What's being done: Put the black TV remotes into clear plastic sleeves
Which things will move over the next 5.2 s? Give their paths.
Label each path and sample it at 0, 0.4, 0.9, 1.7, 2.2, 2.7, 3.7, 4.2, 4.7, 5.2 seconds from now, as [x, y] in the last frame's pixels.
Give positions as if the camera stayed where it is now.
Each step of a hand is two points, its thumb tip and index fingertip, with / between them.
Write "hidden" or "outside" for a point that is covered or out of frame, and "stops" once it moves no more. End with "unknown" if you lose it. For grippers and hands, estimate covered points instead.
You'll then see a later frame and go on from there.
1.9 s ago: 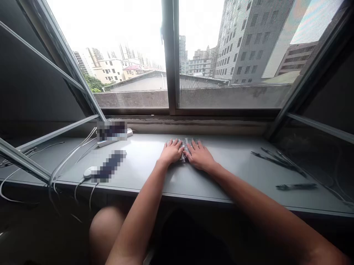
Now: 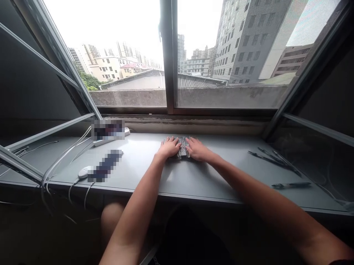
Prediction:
black TV remote: hidden [196, 143] [197, 137] [180, 146] [181, 148] [182, 148] [183, 152] [181, 150] [190, 148] [188, 149]
clear plastic sleeve: hidden [196, 142] [196, 135] [181, 149] [181, 149] [179, 145] [176, 137] [154, 132] [170, 137] [169, 138]
left hand: [181, 143]/[179, 140] [177, 131]/[180, 131] [176, 131]/[179, 132] [171, 127]/[176, 132] [173, 128]/[178, 135] [177, 131]/[180, 137] [177, 133]/[180, 135] [152, 128]/[152, 127] [171, 131]/[173, 130] [171, 132]/[172, 133]
right hand: [186, 147]/[186, 139] [194, 145]/[197, 134] [195, 133]/[196, 134] [178, 151]/[180, 154] [178, 150]/[180, 154] [178, 150]/[178, 155] [178, 150]/[179, 152] [178, 152]/[180, 154] [181, 144]/[178, 143] [180, 146]/[176, 145]

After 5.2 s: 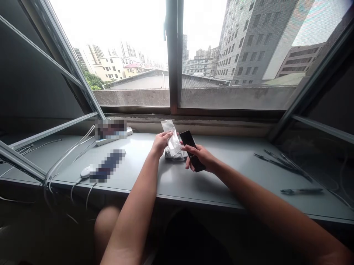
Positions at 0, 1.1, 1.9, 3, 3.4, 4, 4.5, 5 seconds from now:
black TV remote: [192, 151] [187, 162] [186, 172] [194, 151] [194, 145] stops
clear plastic sleeve: [173, 139] [176, 140] [172, 148] [153, 150] [143, 151] [137, 156] [137, 155] [138, 154]
left hand: [174, 133]/[175, 133] [178, 135]/[181, 134] [167, 132]/[171, 133] [162, 142]/[158, 138] [153, 145]/[151, 142] [149, 145]/[150, 142] [156, 142]/[153, 141] [157, 136]/[154, 133]
right hand: [184, 147]/[179, 146] [180, 163]/[173, 161] [182, 180]/[171, 178] [193, 144]/[181, 144] [194, 139]/[188, 139] stops

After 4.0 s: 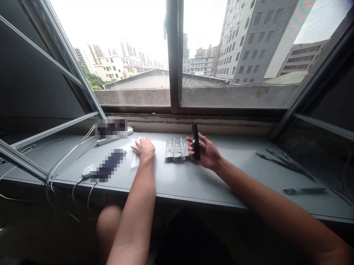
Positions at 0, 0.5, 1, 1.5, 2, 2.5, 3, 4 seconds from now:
black TV remote: [196, 141] [196, 143] [195, 142] [195, 142] [193, 142] [190, 138] [189, 137] [192, 142]
left hand: [150, 145]/[150, 141] [157, 142]/[154, 140] [158, 136]/[155, 133] [170, 136]/[172, 133] [171, 135]/[173, 134] [172, 135]/[174, 134] [169, 137]/[169, 135] [160, 140]/[154, 142]
right hand: [197, 135]/[190, 137] [196, 137]/[189, 138] [196, 137]/[188, 138] [196, 137]/[189, 138] [196, 138]/[189, 139] [187, 144]/[189, 138] [187, 144]/[186, 140] [192, 138]/[189, 139]

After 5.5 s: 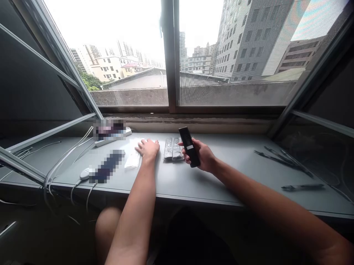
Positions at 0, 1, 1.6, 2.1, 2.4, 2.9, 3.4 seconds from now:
black TV remote: [189, 147] [186, 143] [176, 139] [160, 149] [161, 149] [162, 150] [162, 155]
black TV remote: [193, 153] [193, 153] [193, 153] [193, 153] [193, 153] [193, 147] [197, 143]
clear plastic sleeve: [193, 155] [193, 155] [193, 155] [193, 155] [193, 155] [192, 147] [196, 142]
left hand: [156, 140]/[150, 142] [169, 126]/[179, 131] [169, 127]/[170, 132] [158, 138]/[159, 140] [162, 140]/[160, 139] [159, 140]/[159, 138] [165, 134]/[165, 133]
right hand: [192, 138]/[183, 144] [186, 142]/[184, 137] [181, 148]/[179, 146] [185, 144]/[183, 145] [191, 141]/[190, 140] [190, 147]/[195, 142] [196, 146]/[199, 146]

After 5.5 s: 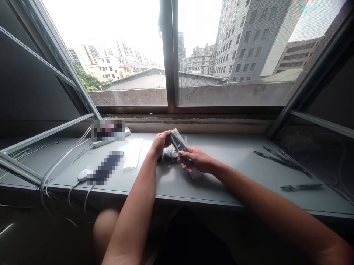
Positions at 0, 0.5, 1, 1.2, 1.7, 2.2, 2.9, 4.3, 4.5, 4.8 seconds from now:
black TV remote: [183, 149] [184, 150] [184, 152] [185, 153] [186, 154] [189, 157] [193, 152] [186, 172] [186, 170] [187, 163]
clear plastic sleeve: [184, 151] [184, 151] [183, 149] [182, 148] [178, 143] [164, 131] [173, 142] [168, 149] [167, 147] [171, 144]
left hand: [173, 131]/[169, 138] [174, 130]/[170, 139] [175, 131]/[174, 140] [178, 133]/[174, 143] [177, 133]/[176, 141] [163, 126]/[165, 131] [171, 132]/[169, 137] [162, 129]/[165, 133] [163, 128]/[165, 133] [170, 134]/[167, 131]
right hand: [180, 153]/[181, 155] [179, 153]/[181, 155] [179, 152]/[181, 154] [179, 152]/[181, 153] [179, 152]/[180, 153] [179, 153]/[182, 154] [187, 144]/[178, 140] [181, 181]/[170, 177] [180, 178]/[170, 173] [179, 168]/[170, 163]

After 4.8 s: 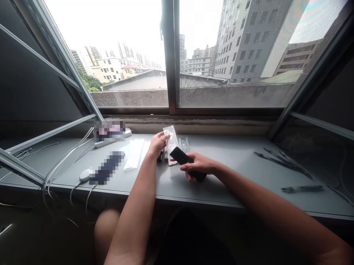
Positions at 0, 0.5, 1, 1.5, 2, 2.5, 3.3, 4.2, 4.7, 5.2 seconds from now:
black TV remote: [188, 163] [188, 165] [188, 159] [194, 149] [195, 146] [198, 146] [194, 142] [192, 145] [194, 143] [193, 139]
clear plastic sleeve: [172, 144] [137, 147] [135, 154] stops
left hand: [171, 135]/[168, 132] [137, 140]/[134, 136] [157, 128]/[155, 130] [184, 128]/[186, 132] [167, 131]/[171, 135] stops
right hand: [180, 169]/[171, 163] [181, 170]/[171, 164] [181, 152]/[175, 159] [194, 141]/[186, 140] [194, 139]/[188, 139] [196, 138]/[190, 139] [195, 137]/[188, 138] [191, 144]/[188, 142] [188, 146]/[189, 141] [188, 144]/[187, 139]

